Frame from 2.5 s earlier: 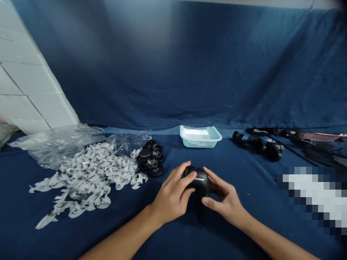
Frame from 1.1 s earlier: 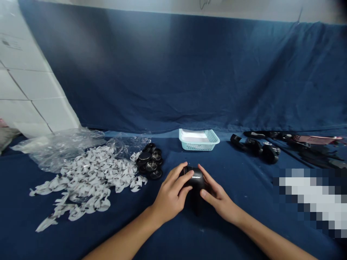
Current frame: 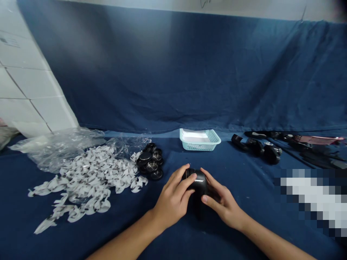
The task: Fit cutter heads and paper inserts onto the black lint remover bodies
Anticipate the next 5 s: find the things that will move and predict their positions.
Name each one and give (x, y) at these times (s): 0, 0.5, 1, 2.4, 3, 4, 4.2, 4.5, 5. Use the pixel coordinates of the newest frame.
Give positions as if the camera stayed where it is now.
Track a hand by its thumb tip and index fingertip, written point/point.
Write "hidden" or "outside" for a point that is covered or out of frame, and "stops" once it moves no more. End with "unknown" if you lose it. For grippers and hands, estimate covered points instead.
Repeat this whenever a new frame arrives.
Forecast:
black lint remover with metal mesh head: (200, 188) (199, 186) (195, 183) (200, 196) (199, 198) (197, 191) (194, 188) (195, 189) (198, 183)
left hand: (189, 189)/(196, 177) (189, 189)/(196, 176) (186, 186)/(191, 173) (191, 189)/(192, 174) (191, 191)/(194, 176) (194, 189)/(187, 166) (194, 188)/(188, 168) (198, 197)/(187, 168) (198, 206)/(188, 171)
right hand: (203, 197)/(201, 169) (205, 187)/(200, 168) (202, 181)/(195, 169) (201, 187)/(194, 175) (199, 187)/(193, 176) (203, 182)/(196, 174) (203, 181)/(197, 174) (204, 182)/(199, 172) (210, 181)/(205, 167)

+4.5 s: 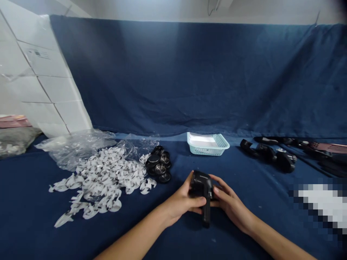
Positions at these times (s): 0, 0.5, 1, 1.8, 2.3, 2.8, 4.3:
black lint remover with metal mesh head: (205, 194) (207, 187) (207, 186) (207, 182) (207, 180) (206, 179) (207, 177)
left hand: (208, 202)/(195, 171) (208, 211)/(197, 174) (199, 203)/(197, 170) (203, 196)/(194, 169) stops
right hand: (214, 187)/(208, 176) (220, 186)/(214, 171) (217, 193)/(215, 169) (218, 191)/(214, 175) (218, 188)/(215, 172) (218, 186)/(216, 172) (218, 182)/(214, 170)

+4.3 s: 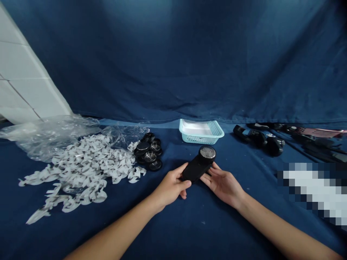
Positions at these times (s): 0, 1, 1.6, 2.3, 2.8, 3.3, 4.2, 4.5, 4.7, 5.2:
black lint remover with metal mesh head: (198, 165) (196, 164) (198, 170) (184, 162) (187, 166) (185, 167) (186, 169) (186, 163) (191, 167) (197, 169)
black lint remover body with open head: hidden (191, 126) (191, 126) (191, 126) (191, 128) (215, 131) (211, 157) (216, 157) stops
left hand: (191, 183)/(188, 162) (191, 182)/(188, 163) (189, 186)/(196, 176) (182, 172)/(176, 166) (182, 172)/(178, 168) (180, 173)/(177, 168) (183, 173)/(178, 168) (178, 170)/(181, 160) (182, 177)/(187, 162) (189, 180)/(192, 164)
right hand: (209, 169)/(205, 157) (208, 167)/(205, 156) (206, 170)/(208, 155) (204, 121)/(202, 122) (194, 124)/(196, 123) (217, 126)/(217, 129) (218, 161)/(218, 152) (212, 156)/(213, 146) (207, 152)/(192, 149) (207, 163)/(191, 161)

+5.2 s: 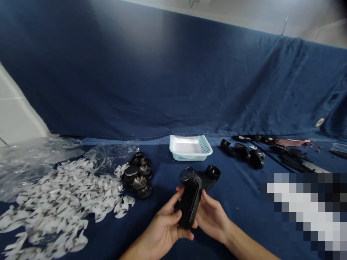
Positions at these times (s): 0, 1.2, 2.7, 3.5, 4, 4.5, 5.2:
black lint remover with metal mesh head: (190, 197) (192, 202) (191, 205) (189, 213) (178, 199) (181, 204) (178, 200)
left hand: (183, 211)/(185, 190) (201, 235)/(186, 192) (186, 218)/(185, 192) (192, 239)/(189, 206) (179, 220)/(174, 205) (181, 226)/(176, 211) (182, 218)/(178, 207)
right hand: (199, 190)/(184, 188) (201, 194)/(185, 192) (191, 212)/(196, 185) (197, 209)/(190, 194) (192, 160)/(191, 151) (188, 147)/(189, 146) (183, 181)/(180, 174)

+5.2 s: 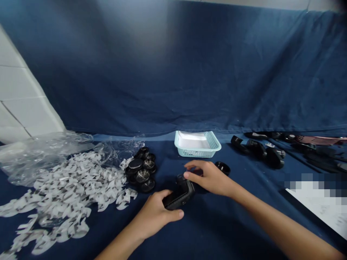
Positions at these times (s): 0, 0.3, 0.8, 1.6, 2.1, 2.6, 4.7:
black lint remover body with open head: (218, 172) (218, 172) (218, 172) (218, 172) (218, 172) (218, 172) (203, 194)
left hand: (184, 214)/(181, 203) (188, 220)/(187, 201) (184, 218)/(184, 200) (162, 200)/(169, 173) (162, 202)/(170, 183) (166, 198)/(165, 186) outside
right hand: (186, 174)/(183, 167) (190, 187)/(176, 165) (190, 191)/(177, 171) (178, 208)/(176, 179) (177, 212)/(177, 182) (180, 204)/(183, 175) (206, 220)/(184, 215)

